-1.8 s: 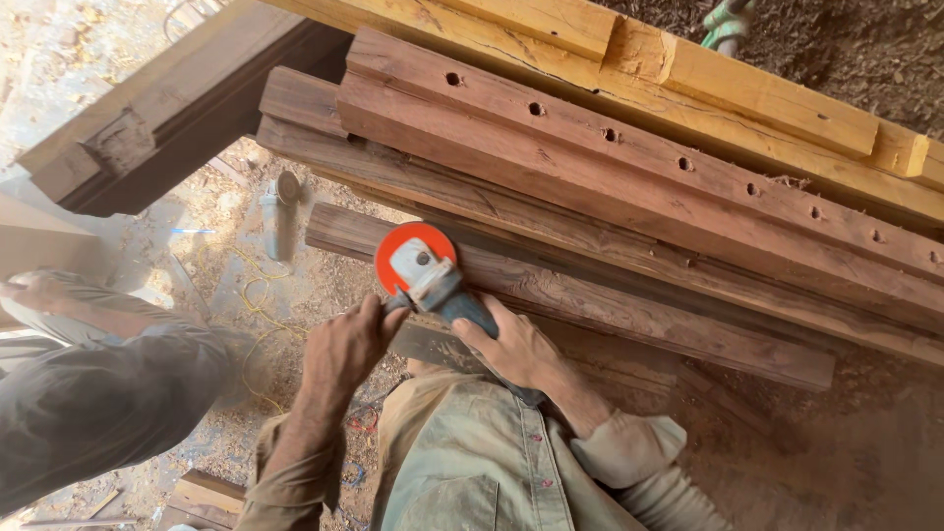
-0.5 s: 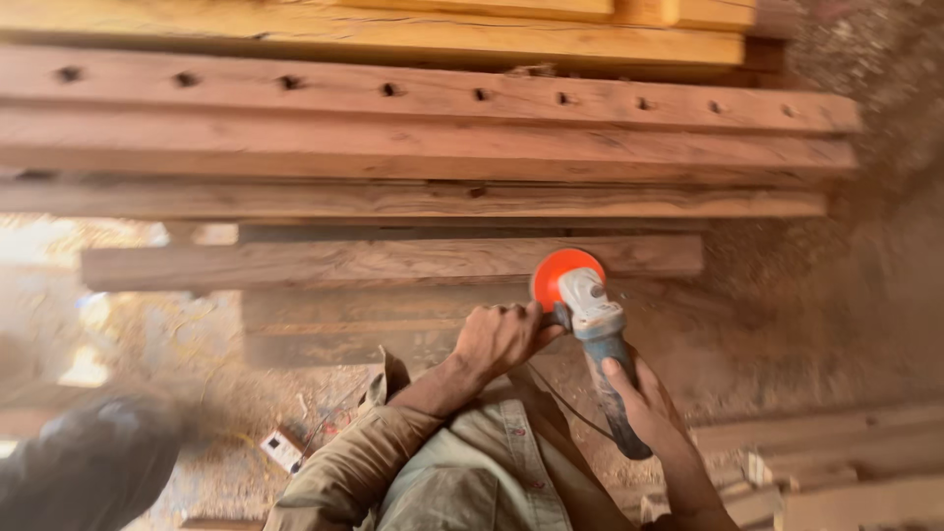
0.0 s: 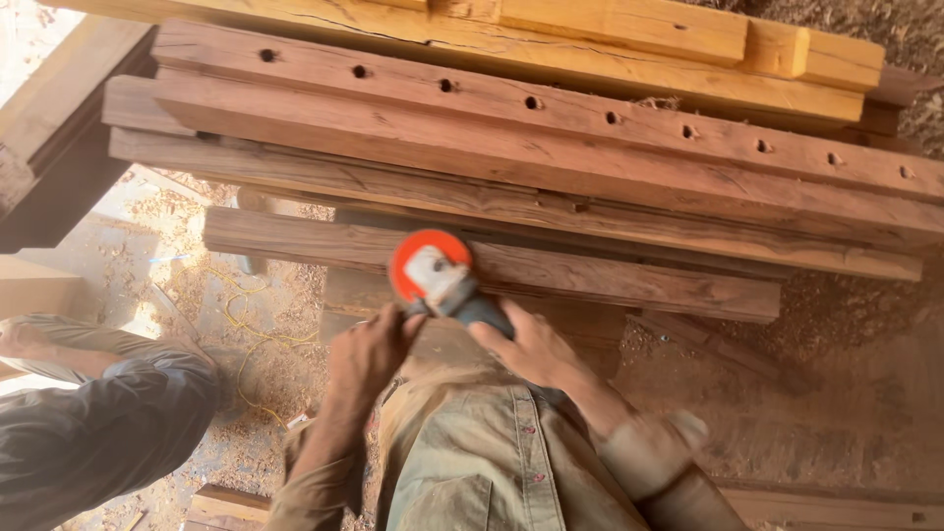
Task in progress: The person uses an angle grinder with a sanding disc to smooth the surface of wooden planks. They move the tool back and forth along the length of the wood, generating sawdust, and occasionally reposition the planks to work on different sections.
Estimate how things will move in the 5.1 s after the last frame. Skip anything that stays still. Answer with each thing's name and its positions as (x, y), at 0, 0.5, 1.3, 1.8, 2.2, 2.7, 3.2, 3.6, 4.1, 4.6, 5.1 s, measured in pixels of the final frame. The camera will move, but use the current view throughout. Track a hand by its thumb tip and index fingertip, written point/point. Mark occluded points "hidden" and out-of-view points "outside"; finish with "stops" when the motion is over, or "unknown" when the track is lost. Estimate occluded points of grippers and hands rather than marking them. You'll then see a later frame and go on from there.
angle grinder with orange sanding disc: (450, 289) (490, 284) (648, 316) (719, 339) (761, 377) (749, 413) (631, 393) (481, 327) (591, 372) (694, 405) (679, 436)
short narrow brown wooden plank: (494, 265) (494, 265) (494, 265) (494, 265) (494, 265) (483, 259) (422, 289) (424, 306) stops
left hand: (423, 321)/(395, 325) (457, 311)/(429, 320) (614, 330)/(583, 328) (686, 346)/(649, 340) (695, 347)/(658, 312) (551, 280)/(565, 248) (476, 348)/(459, 288) (431, 364)/(409, 364) (537, 392)/(508, 384) (639, 409)/(617, 380) (639, 430)/(622, 401)
right hand: (478, 331)/(491, 319) (513, 321)/(523, 312) (675, 355)/(665, 336) (749, 385)/(725, 366) (743, 434)/(748, 410) (709, 462)/(720, 441) (612, 454)/(625, 419) (514, 377)/(523, 354) (617, 414)/(615, 379) (715, 449)/(697, 417) (694, 480)/(684, 448)

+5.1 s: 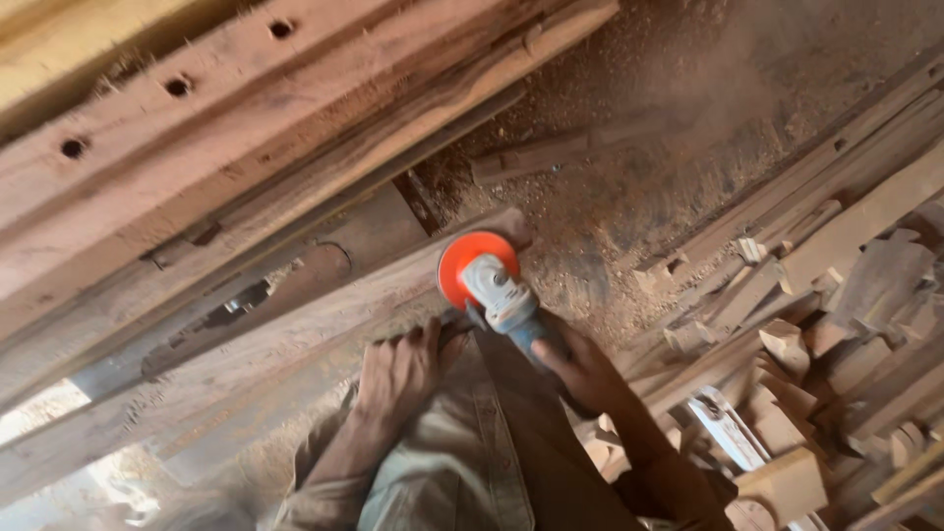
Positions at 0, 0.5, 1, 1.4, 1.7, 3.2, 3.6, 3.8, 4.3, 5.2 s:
angle grinder with orange sanding disc: (510, 308) (516, 322) (532, 291) (462, 308) (304, 339) (385, 326) (490, 312) (537, 288) (363, 301) (238, 352)
left hand: (462, 334)/(438, 316) (467, 343)/(438, 325) (483, 313)/(447, 300) (411, 344)/(381, 344) (275, 386)/(253, 398) (347, 369)/(323, 381) (442, 343)/(411, 337) (485, 315)/(453, 300) (327, 350)/(306, 364) (228, 408)/(213, 431)
right hand: (542, 338)/(535, 307) (542, 356)/(534, 323) (554, 331)/(542, 308) (489, 341)/(487, 307) (329, 367)/(348, 323) (411, 361)/(423, 317) (515, 342)/(514, 308) (559, 322)/(551, 296) (394, 333)/(406, 291) (257, 381)/(290, 329)

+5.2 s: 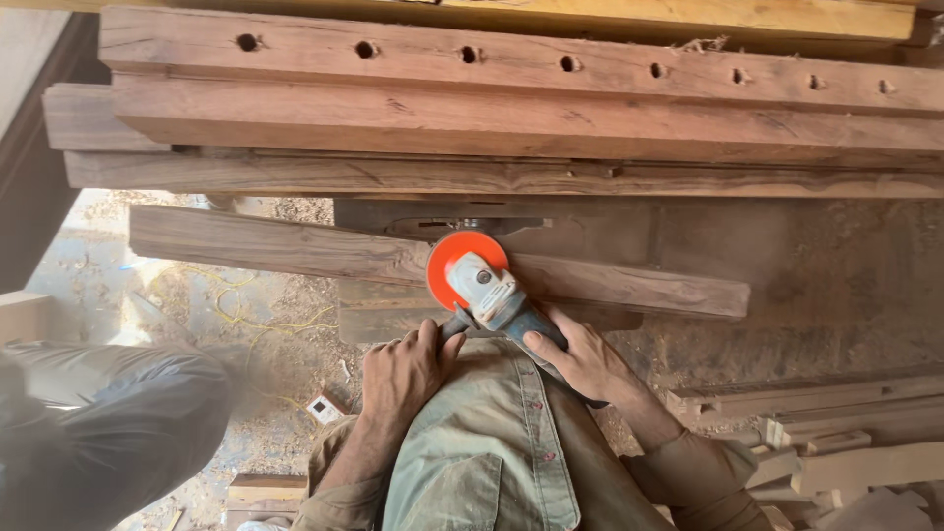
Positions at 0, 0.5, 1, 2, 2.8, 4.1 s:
angle grinder with orange sanding disc: (497, 302) (585, 323) (417, 285) (553, 328) (659, 352) (649, 490)
short narrow brown wooden plank: (420, 261) (420, 261) (420, 261) (420, 261) (420, 261) (477, 307)
left hand: (460, 340)/(428, 350) (535, 344)/(502, 340) (382, 325)/(352, 334) (507, 350)/(474, 352) (621, 360)/(590, 352) (545, 341)/(577, 282)
right hand: (530, 339)/(535, 307) (604, 361)/(600, 338) (454, 319)/(465, 298) (579, 366)/(580, 328) (679, 395)/(659, 367) (629, 499)/(618, 494)

